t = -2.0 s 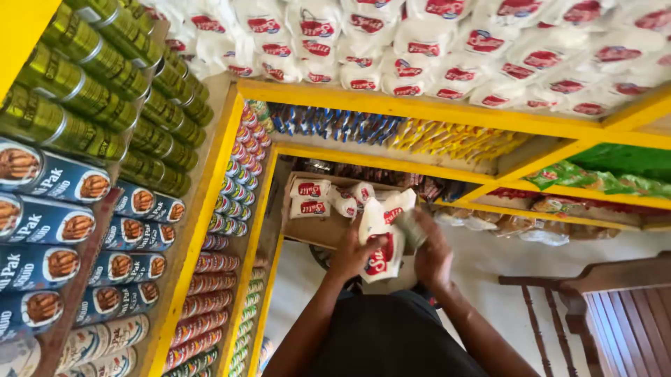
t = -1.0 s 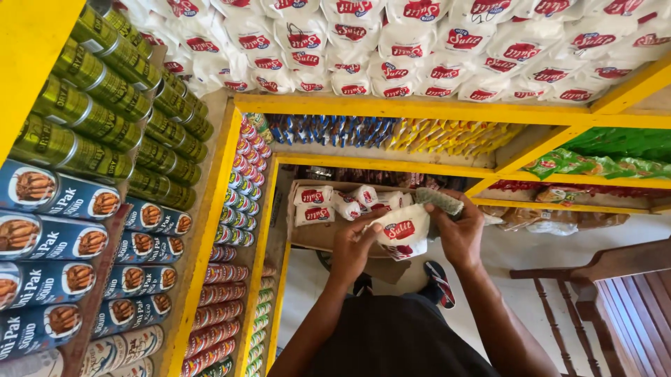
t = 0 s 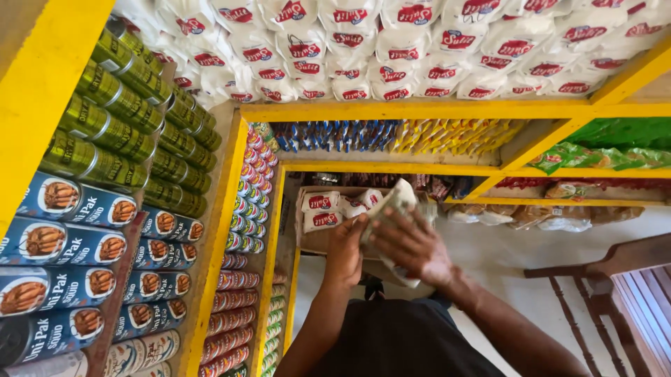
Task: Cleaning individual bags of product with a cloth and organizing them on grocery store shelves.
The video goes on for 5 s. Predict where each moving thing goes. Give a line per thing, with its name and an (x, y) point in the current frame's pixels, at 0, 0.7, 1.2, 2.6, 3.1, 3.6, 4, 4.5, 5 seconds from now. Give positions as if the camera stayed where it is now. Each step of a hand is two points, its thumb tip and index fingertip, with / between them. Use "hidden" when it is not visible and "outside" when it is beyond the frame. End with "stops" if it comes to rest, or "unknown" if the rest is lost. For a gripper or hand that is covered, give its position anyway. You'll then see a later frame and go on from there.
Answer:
white Sulit bag with red label: (395, 218) (389, 241) (378, 242) (387, 227) (380, 228) (387, 227) (380, 221) (378, 220) (380, 225)
grey-green cloth: (390, 218) (424, 194) (421, 219) (406, 207) (395, 224) (401, 209) (383, 220) (375, 226) (431, 202)
left hand: (365, 212)/(373, 219) (362, 217)/(369, 226) (359, 209)/(367, 214) (371, 217)/(373, 220) (369, 213)/(370, 214) (368, 216)/(376, 208) (350, 218)/(354, 205) (341, 222)/(342, 212) (328, 224)/(332, 206)
right hand: (386, 244)/(370, 237) (427, 199)/(418, 177) (405, 230)/(412, 215) (419, 207)/(407, 195) (401, 245)/(383, 235) (405, 220)/(392, 212) (385, 243)/(373, 219) (373, 252)/(367, 228) (438, 205)/(422, 207)

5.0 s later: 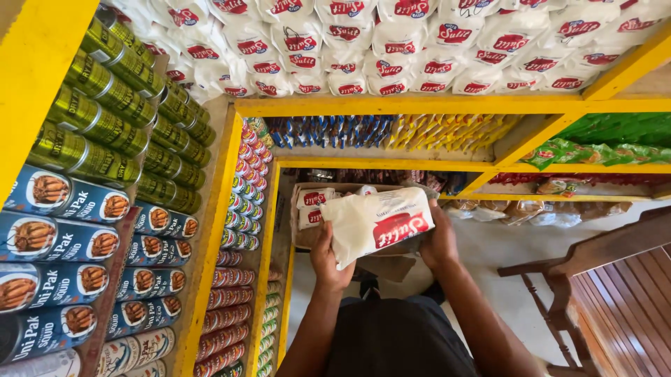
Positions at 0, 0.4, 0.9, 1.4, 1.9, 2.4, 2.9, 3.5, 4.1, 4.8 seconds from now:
white Sulit bag with red label: (379, 223) (390, 224) (385, 213) (397, 211) (395, 213) (397, 214) (391, 218) (389, 221) (386, 217) (386, 205)
grey-green cloth: (430, 199) (439, 187) (423, 207) (413, 206) (414, 198) (424, 187) (442, 182) (420, 186) (406, 201) (382, 236)
left hand: (326, 223)/(330, 204) (358, 239)/(357, 215) (374, 232)/(367, 259) (384, 248)/(381, 221) (375, 246)/(374, 210) (375, 244)/(377, 211) (366, 237)/(365, 220) (367, 236)/(374, 230) (371, 233)/(378, 230) (366, 232)/(373, 224)
right hand: (437, 203)/(421, 204) (438, 202)/(435, 195) (427, 219)/(428, 199) (419, 216)/(412, 193) (419, 202)/(415, 183) (426, 194)/(425, 176) (440, 184)/(445, 173) (418, 194)/(420, 175) (402, 221)/(390, 197) (387, 251)/(367, 232)

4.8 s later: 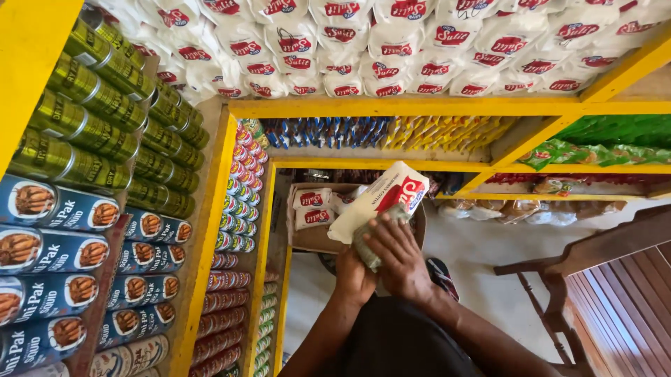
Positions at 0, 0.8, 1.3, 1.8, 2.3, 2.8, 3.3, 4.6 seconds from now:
white Sulit bag with red label: (382, 205) (392, 218) (397, 216) (395, 201) (384, 200) (388, 199) (381, 197) (388, 206)
grey-green cloth: (377, 237) (436, 188) (433, 197) (378, 214) (381, 205) (393, 206) (381, 206) (417, 182)
left hand: (362, 232)/(368, 224) (373, 261)/(366, 224) (377, 238)/(392, 209) (374, 236)/(366, 212) (367, 230)/(355, 200) (360, 224)/(372, 227) (358, 223)/(374, 220) (360, 225)/(373, 210)
right hand: (383, 251)/(362, 233) (439, 190)/(428, 188) (429, 189)/(421, 195) (383, 232)/(367, 214) (384, 220)/(376, 197) (384, 233)/(373, 208) (362, 236)/(353, 212) (413, 196)/(412, 168)

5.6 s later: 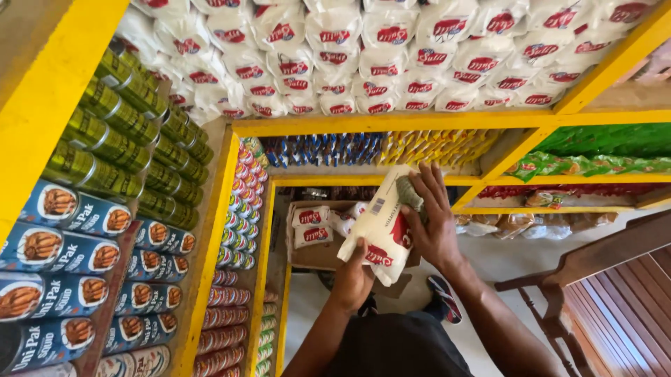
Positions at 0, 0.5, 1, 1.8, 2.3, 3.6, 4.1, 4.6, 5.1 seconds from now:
white Sulit bag with red label: (386, 224) (391, 212) (387, 217) (386, 226) (385, 229) (384, 216) (382, 241) (384, 257) (383, 229)
grey-green cloth: (411, 194) (396, 209) (392, 208) (420, 179) (452, 192) (386, 247) (416, 192) (426, 199) (410, 218)
left hand: (359, 241)/(375, 227) (381, 240)/(382, 224) (374, 244)/(373, 231) (368, 250)/(369, 237) (356, 254)/(361, 250) (367, 251)/(380, 243) (363, 264)/(368, 248) (359, 277)/(365, 260) (374, 249)/(374, 235)
right hand: (402, 206)/(410, 173) (401, 225)/(387, 199) (392, 225)/(377, 199) (411, 186)/(415, 173) (458, 184)/(451, 186) (381, 259)/(385, 233) (422, 195)/(411, 181) (432, 200)/(426, 194) (413, 229)/(404, 208)

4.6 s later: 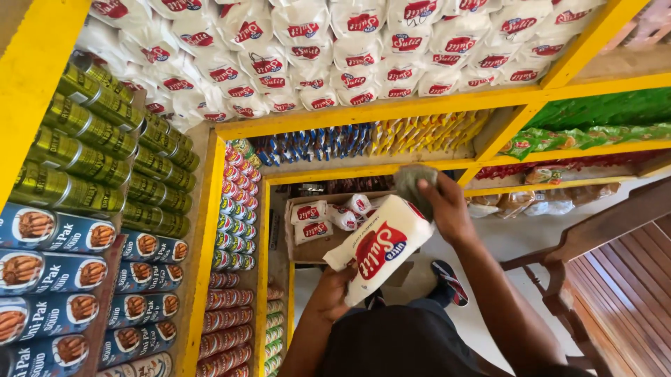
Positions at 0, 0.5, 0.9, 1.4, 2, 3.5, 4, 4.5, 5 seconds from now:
white Sulit bag with red label: (381, 247) (377, 220) (380, 226) (379, 219) (382, 235) (480, 162) outside outside outside
grey-green cloth: (416, 185) (400, 207) (400, 198) (383, 206) (405, 182) (556, 216) outside outside outside
left hand: (357, 270)/(362, 252) (369, 241)/(368, 226) (372, 248)/(374, 240) (371, 249)/(377, 244) (362, 254)/(366, 237) (431, 139)/(437, 139) (558, 35)/outside outside outside
right hand: (422, 186)/(416, 180) (405, 217)/(392, 197) (403, 210)/(394, 189) (370, 224)/(364, 206) (410, 181)/(399, 182) (500, 215)/(558, 148) (661, 167)/outside (661, 143)/outside (658, 101)/outside

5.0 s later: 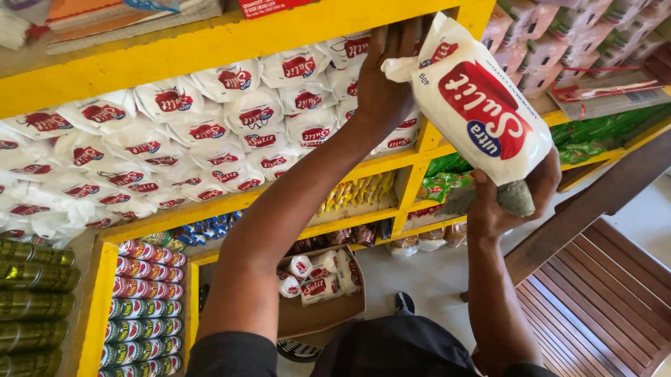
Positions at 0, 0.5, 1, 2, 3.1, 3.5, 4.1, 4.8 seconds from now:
white Sulit bag with red label: (478, 105) (475, 99) (449, 88) (408, 24) (391, 23) (431, 18) stops
grey-green cloth: (512, 198) (507, 194) (470, 172) (411, 65) (400, 58) (428, 92) (421, 99) (412, 161)
left hand: (422, 57)/(427, 13) (395, 33)/(417, 9) (407, 79)/(402, 48) (393, 72)/(392, 40) (402, 77)/(397, 53) (406, 90)/(411, 52) (412, 74)/(414, 35) (409, 125)/(425, 99)
right hand: (482, 168)/(545, 142) (479, 163)/(544, 138) (447, 137)/(506, 128) (396, 49)/(430, 17) (407, 47)/(398, 13) (434, 86)/(424, 33) (424, 94)/(420, 47) (414, 162)/(415, 119)

